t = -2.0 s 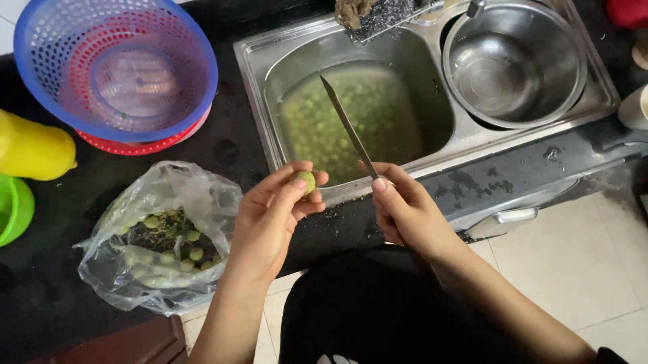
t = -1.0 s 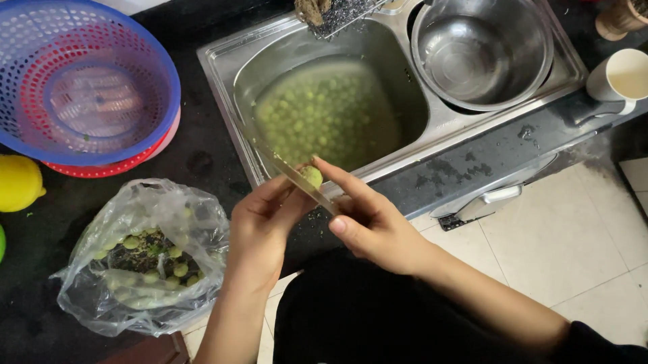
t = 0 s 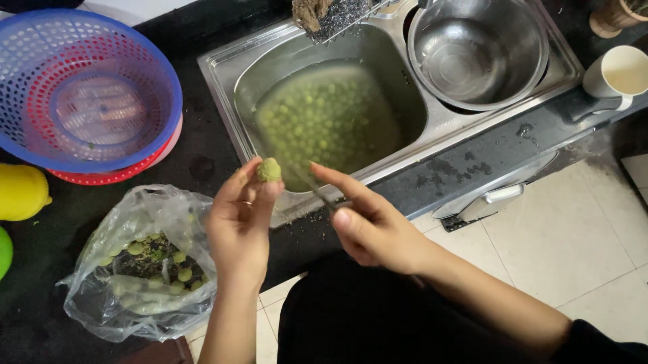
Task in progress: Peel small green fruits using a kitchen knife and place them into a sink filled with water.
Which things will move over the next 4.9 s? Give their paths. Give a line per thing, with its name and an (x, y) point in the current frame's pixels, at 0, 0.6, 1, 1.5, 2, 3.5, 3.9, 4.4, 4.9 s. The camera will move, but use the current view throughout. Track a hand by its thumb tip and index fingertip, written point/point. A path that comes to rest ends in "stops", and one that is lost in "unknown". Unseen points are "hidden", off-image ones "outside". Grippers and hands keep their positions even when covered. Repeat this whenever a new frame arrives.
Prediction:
long kitchen knife: (320, 196) (302, 201) (302, 201) (318, 188) (344, 172) (281, 214) (278, 229) (283, 209) (287, 212)
small green fruit: (268, 171) (299, 188) (313, 198) (290, 170) hidden hidden hidden hidden hidden
small green fruit: hidden hidden hidden hidden hidden (280, 201) (284, 210) (294, 204) (285, 198)
left hand: (276, 188)/(261, 162) (298, 204)/(291, 176) (309, 208)/(304, 188) (287, 180)/(280, 167) (185, 180)/(171, 176) (272, 215)/(271, 190) (282, 221)/(279, 198) (291, 218)/(287, 198) (276, 207)/(289, 183)
right hand: (338, 216)/(316, 171) (322, 228)/(302, 173) (324, 231)/(313, 190) (339, 202)/(315, 174) (354, 162)/(322, 174) (304, 239)/(283, 186) (296, 260)/(281, 199) (302, 237)/(288, 195) (304, 240)/(288, 183)

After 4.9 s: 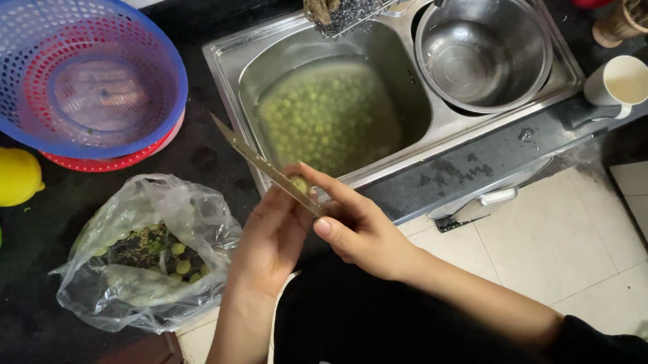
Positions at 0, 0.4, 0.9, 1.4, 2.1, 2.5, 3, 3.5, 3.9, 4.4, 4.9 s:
long kitchen knife: (302, 198) (302, 197) (300, 204) (300, 200) (361, 162) (354, 165) (338, 169) (331, 175) (339, 173) (340, 177) (338, 179)
small green fruit: hidden hidden hidden hidden hidden hidden (172, 249) (208, 204) (242, 184) (258, 188) (261, 209)
left hand: (289, 194)/(301, 171) (289, 194)/(295, 164) (297, 198)/(294, 176) (306, 205)/(300, 189) (233, 97)/(253, 118) (118, 227)/(115, 223) (175, 247)/(164, 239) (225, 215)/(197, 195) (231, 194)/(247, 170) (236, 192)/(269, 181) (250, 217)/(288, 190)
right hand: (319, 227)/(302, 171) (320, 227)/(307, 165) (315, 233)/(302, 171) (321, 234)/(311, 188) (369, 162)/(353, 144) (359, 158)/(338, 157) (338, 163)/(319, 164) (337, 172)/(318, 174) (347, 178)/(324, 175) (347, 182)/(326, 177) (347, 186)/(325, 180)

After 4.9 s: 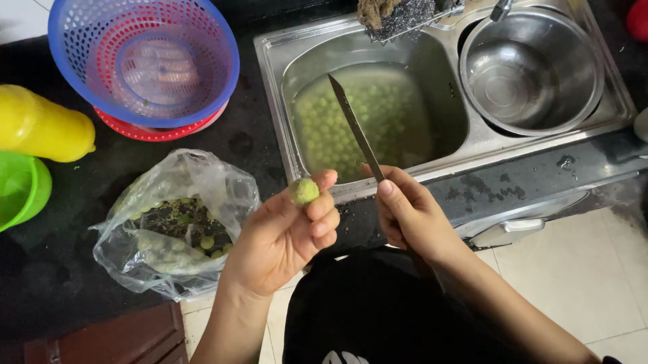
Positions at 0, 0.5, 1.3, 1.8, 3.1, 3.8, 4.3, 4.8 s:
long kitchen knife: (378, 174) (376, 174) (375, 179) (337, 198) (350, 190) (342, 194) (362, 188) (400, 162)
small green fruit: (305, 191) (309, 177) (322, 173) (330, 181) (338, 172) (345, 186) (350, 173) hidden
left hand: (294, 197)/(332, 177) (295, 189)/(325, 167) (309, 193)/(310, 165) (323, 201)/(324, 175) (327, 187)/(335, 168) (346, 196)/(342, 177) (353, 185)/(343, 165) (292, 142)/(282, 131)
right hand: (386, 182)/(364, 174) (383, 185)/(362, 172) (383, 194)/(361, 164) (353, 233)/(339, 170) (365, 212)/(351, 165) (357, 224)/(347, 177) (381, 208)/(356, 171) (410, 158)/(379, 147)

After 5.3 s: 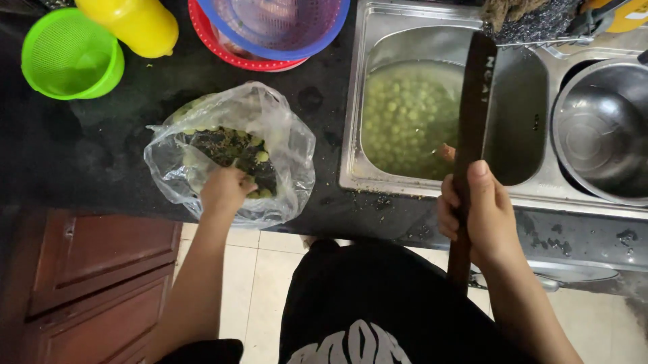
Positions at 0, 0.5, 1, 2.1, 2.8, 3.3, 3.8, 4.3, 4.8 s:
long kitchen knife: (470, 160) (456, 167) (436, 164) (440, 163) (453, 165) (441, 166) (442, 166) (463, 158) (487, 162)
small green fruit: hidden (296, 140) (427, 153) (454, 163) (446, 146) (453, 159) (453, 167) (417, 109) hidden
left hand: (253, 187)/(244, 180) (285, 134)/(297, 135) (415, 147)/(414, 180) (451, 166)/(457, 168) (438, 152)/(446, 144) (451, 166)/(460, 168) (450, 178)/(452, 167) (423, 118)/(406, 112) (247, 131)/(246, 126)
right hand: (485, 156)/(442, 168) (469, 173)/(441, 161) (448, 193)/(445, 145) (452, 192)/(450, 158) (471, 191)/(460, 143) (453, 196)/(450, 153) (454, 193)/(451, 162) (481, 182)/(465, 151) (508, 161)/(459, 159)

